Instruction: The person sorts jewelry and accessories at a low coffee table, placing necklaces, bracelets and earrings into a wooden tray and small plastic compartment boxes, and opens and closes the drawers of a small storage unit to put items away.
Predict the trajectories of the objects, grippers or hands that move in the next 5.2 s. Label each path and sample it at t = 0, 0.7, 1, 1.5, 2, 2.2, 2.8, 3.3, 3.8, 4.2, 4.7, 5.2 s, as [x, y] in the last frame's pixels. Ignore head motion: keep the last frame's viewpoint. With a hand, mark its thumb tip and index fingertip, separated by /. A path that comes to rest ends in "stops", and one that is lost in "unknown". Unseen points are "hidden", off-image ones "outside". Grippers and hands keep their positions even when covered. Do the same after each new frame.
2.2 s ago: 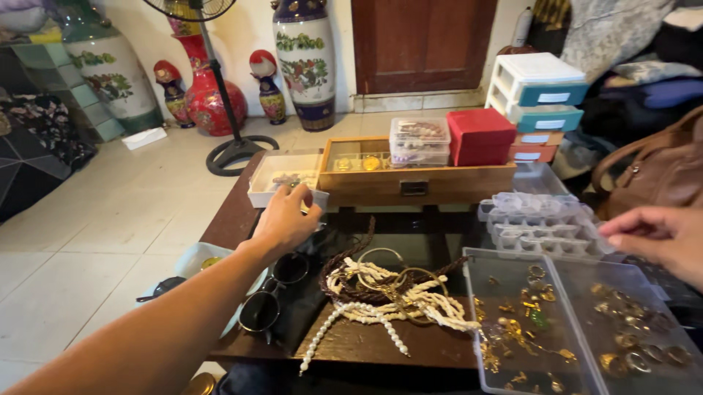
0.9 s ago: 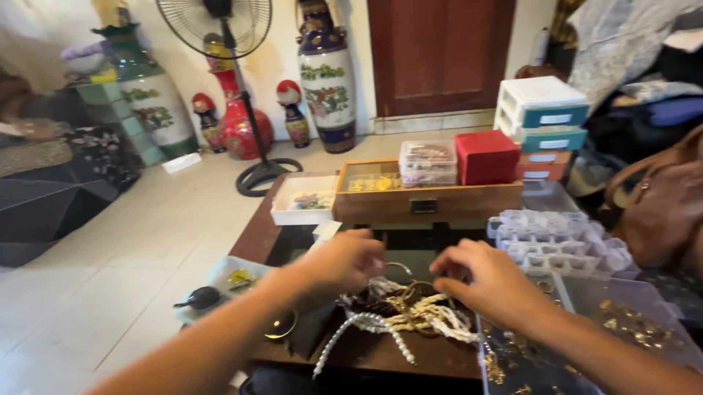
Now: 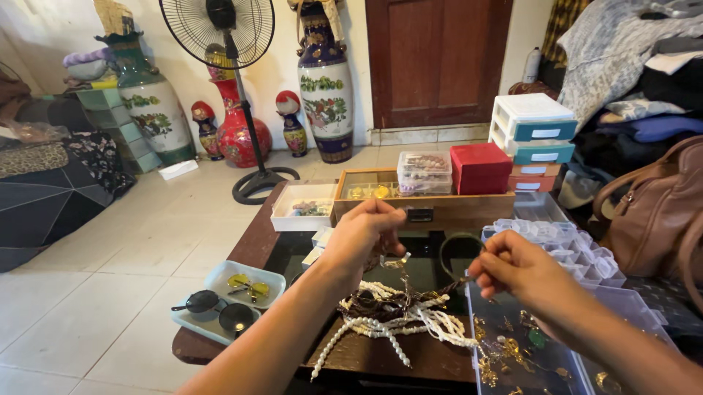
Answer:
silver cuff bangle: [393, 257] [373, 250] [448, 269] [456, 219] [464, 172] [475, 174] [529, 180] hidden hidden hidden hidden hidden
gold bangle: [462, 257] [456, 252] [469, 244] [527, 135] [490, 163] [484, 161] [546, 182] [525, 215] [522, 212] [522, 212] [522, 212] hidden
teal plastic drawer: [537, 208] [537, 208] [537, 208] [537, 208] [537, 208] [537, 208] [537, 208] [537, 208] [537, 208] [534, 213] [530, 211] [521, 200]
left hand: [400, 213]/[394, 222] [390, 193]/[396, 203] [420, 212]/[438, 217] [510, 125]/[514, 124] [497, 134]/[495, 140] [475, 151]/[469, 158] [558, 148]/[554, 145] [516, 107]/[516, 108] [532, 135]/[527, 114] [529, 133]/[525, 119] stops
right hand: [486, 254]/[483, 259] [482, 239]/[473, 239] [476, 220]/[474, 228] [568, 138]/[573, 109] [554, 141]/[556, 122] [556, 135]/[556, 123] [563, 173]/[556, 177] [542, 204]/[551, 200] [568, 225]/[569, 217] [553, 215]/[552, 208] [544, 233]/[538, 187] [515, 209]/[531, 183]

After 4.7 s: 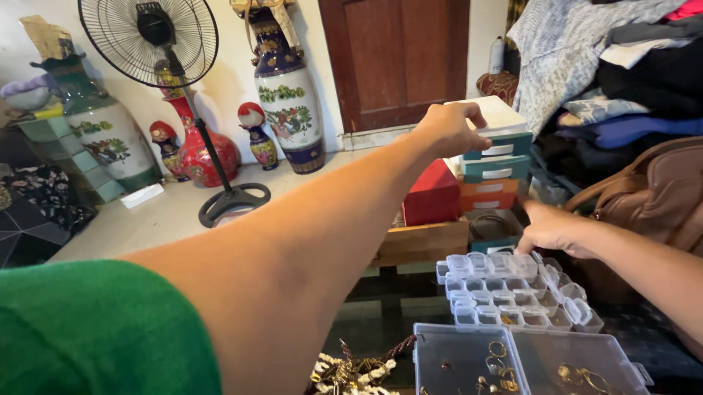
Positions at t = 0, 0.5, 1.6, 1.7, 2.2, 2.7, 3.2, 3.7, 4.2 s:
teal plastic drawer: [495, 235] [487, 218] hidden hidden hidden hidden hidden hidden hidden
dark orange plastic drawer: [487, 203] [487, 203] [500, 216] [501, 214] [487, 246] [504, 250] stops
gold chain: [342, 373] [342, 373] [342, 373] [342, 373] [342, 373] [359, 369] [350, 323] [397, 269] [604, 199]
left hand: [487, 149]/[480, 129] [488, 144]/[479, 128] [487, 140]/[488, 129] [482, 140]/[489, 123] [403, 210]/[397, 205] [346, 390]/[346, 354] [325, 287]/[323, 294] [336, 277]/[337, 282] [322, 226]/[338, 239]
right hand: [516, 254]/[507, 200] [485, 225]/[500, 193] [525, 204]/[509, 186] [517, 205]/[501, 194] [486, 232]/[476, 228] [377, 375]/[383, 355] [376, 260]/[377, 268] [502, 224]/[478, 227] [626, 121]/[615, 131]

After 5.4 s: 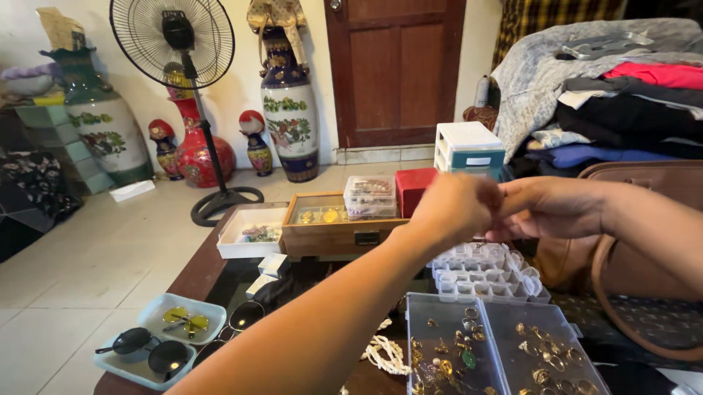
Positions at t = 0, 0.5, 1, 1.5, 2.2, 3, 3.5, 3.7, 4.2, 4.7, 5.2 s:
dark orange plastic drawer: [469, 221] [469, 221] [469, 221] [473, 218] [473, 211] [465, 207] [459, 212] hidden hidden hidden hidden
gold chain: [497, 223] [483, 222] [473, 221] [465, 220] [465, 220] hidden hidden hidden hidden hidden hidden
light orange plastic drawer: [466, 191] [466, 191] [466, 191] [466, 191] [466, 191] [466, 191] [463, 196] [477, 202] [478, 204] [485, 214] [485, 214]
short brown braided bracelet: hidden hidden hidden hidden hidden hidden hidden [346, 318] [346, 318] [335, 326] [352, 212]
left hand: [493, 211]/[498, 194] [441, 235]/[445, 226] [414, 248]/[416, 247] [442, 159]/[451, 136] [435, 153]/[442, 152] [462, 165]/[450, 151] [460, 163]/[447, 145] [461, 163]/[447, 143] [446, 151]/[436, 138] [314, 341]/[313, 332] [313, 184]/[315, 199]
right hand: [482, 210]/[463, 212] [490, 189]/[481, 189] [497, 198]/[479, 191] [497, 237]/[488, 201] [495, 230]/[482, 185] [471, 208]/[482, 193] [485, 195]/[482, 196] [498, 206]/[490, 214] [498, 208]/[513, 196] [358, 337]/[344, 318] [395, 217]/[393, 222]

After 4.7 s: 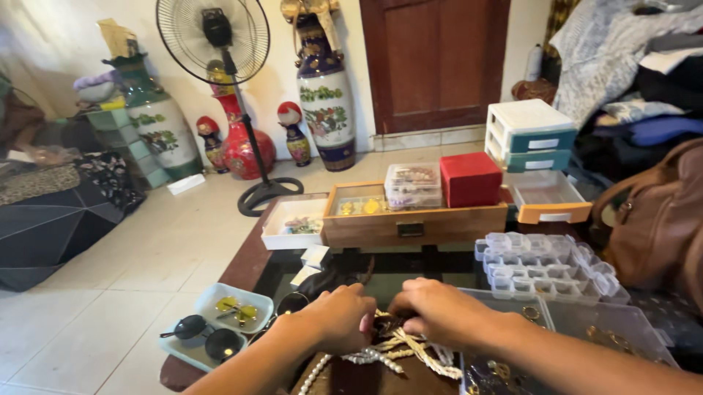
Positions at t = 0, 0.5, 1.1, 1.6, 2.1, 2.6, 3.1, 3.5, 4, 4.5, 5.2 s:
short brown braided bracelet: [383, 321] [399, 203] [514, 151] [524, 184] [526, 197] [526, 197] [526, 197] [526, 197] hidden hidden hidden
long brown braided necklace: [402, 315] [402, 315] [391, 318] [382, 313] [391, 210] [435, 149] [510, 134] [541, 169] [548, 191] [547, 185] [546, 175]
left hand: [362, 335]/[361, 325] [356, 175]/[358, 191] [391, 312]/[372, 302] [356, 330]/[352, 311] [393, 163]/[383, 156] [356, 139]/[350, 130] [390, 227]/[391, 231] [410, 240]/[417, 254] [501, 225]/[497, 227] [572, 201]/[543, 210] [528, 104]/[517, 97]
right hand: [407, 332]/[392, 313] [445, 208]/[442, 213] [543, 119]/[529, 126] [542, 187]/[543, 175] [449, 168]/[433, 131] [428, 142]/[414, 149] [529, 100]/[511, 98] [559, 145]/[552, 136] [560, 175]/[564, 171] [581, 197]/[554, 195] [568, 230]/[573, 166]

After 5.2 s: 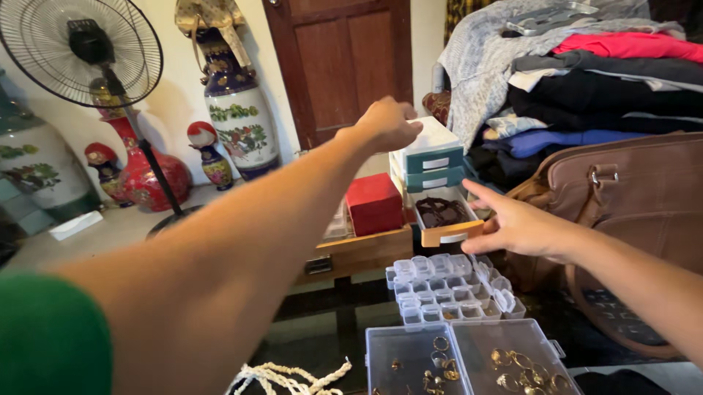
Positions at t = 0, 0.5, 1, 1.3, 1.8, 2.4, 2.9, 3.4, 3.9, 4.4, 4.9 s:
light orange plastic drawer: [447, 221] [436, 206] [417, 208] stops
teal plastic drawer: [435, 181] [435, 181] [435, 181] [436, 184] [449, 199] [449, 209] stops
white twisted bead necklace: [280, 379] [280, 379] [280, 379] [280, 379] [280, 379] [277, 394] [271, 281] [365, 174] [429, 187] [442, 196] [428, 206]
short white twisted bead bracelet: [327, 379] [327, 379] [327, 379] [327, 379] [327, 379] [327, 379] [327, 379] [327, 379] [327, 379] [292, 388] [269, 324]
left hand: [421, 125]/[413, 117] [415, 133]/[405, 133] [412, 135]/[403, 139] [402, 147]/[400, 151] [417, 146]/[406, 122] [257, 365]/[266, 346] [297, 175]/[302, 148] [381, 182]/[389, 189] [278, 249]/[286, 261] [264, 376]/[280, 366] [260, 306]/[256, 304]
right hand: [467, 248]/[468, 182] [453, 209]/[454, 176] [445, 189]/[442, 191] [436, 172]/[437, 191] [457, 210]/[458, 228] outside/[306, 360] [274, 255]/[280, 237] [378, 68]/[392, 97] [427, 141]/[446, 148] [458, 146]/[479, 149] [457, 182]/[452, 172]

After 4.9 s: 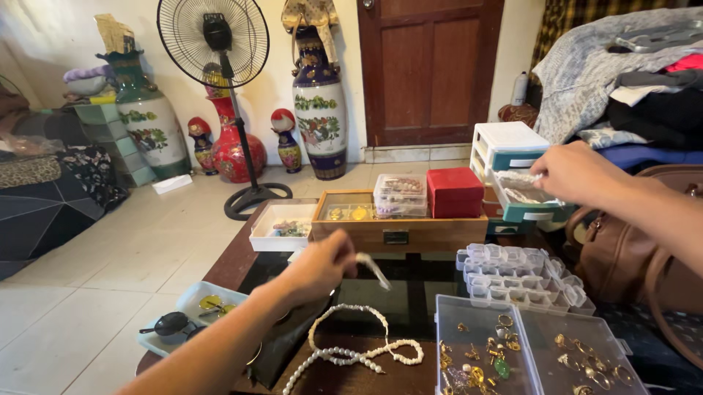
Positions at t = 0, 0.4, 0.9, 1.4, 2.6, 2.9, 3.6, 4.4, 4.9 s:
teal plastic drawer: [533, 204] [533, 204] [533, 204] [533, 204] [532, 203] [524, 202] [520, 180] [517, 183] [525, 188]
white twisted bead necklace: [525, 188] [525, 192] [543, 192] [546, 169] stops
short white twisted bead bracelet: [368, 267] [375, 206] [338, 215] [457, 183] [541, 197] [535, 195] hidden hidden hidden
left hand: [352, 257]/[347, 256] [347, 186]/[363, 197] [310, 200]/[342, 202] [460, 159]/[469, 167] [532, 203]/[489, 128] [536, 191]/[479, 138] [502, 198]/[497, 139] [504, 174]/[495, 141] [513, 183]/[496, 127]
right hand: [540, 183]/[534, 174] [526, 192]/[522, 182] [547, 182]/[541, 177] [581, 197]/[556, 190] [538, 223]/[566, 150] [534, 219]/[546, 149] [520, 184]/[531, 157] [519, 193]/[533, 176] [534, 202]/[539, 184]

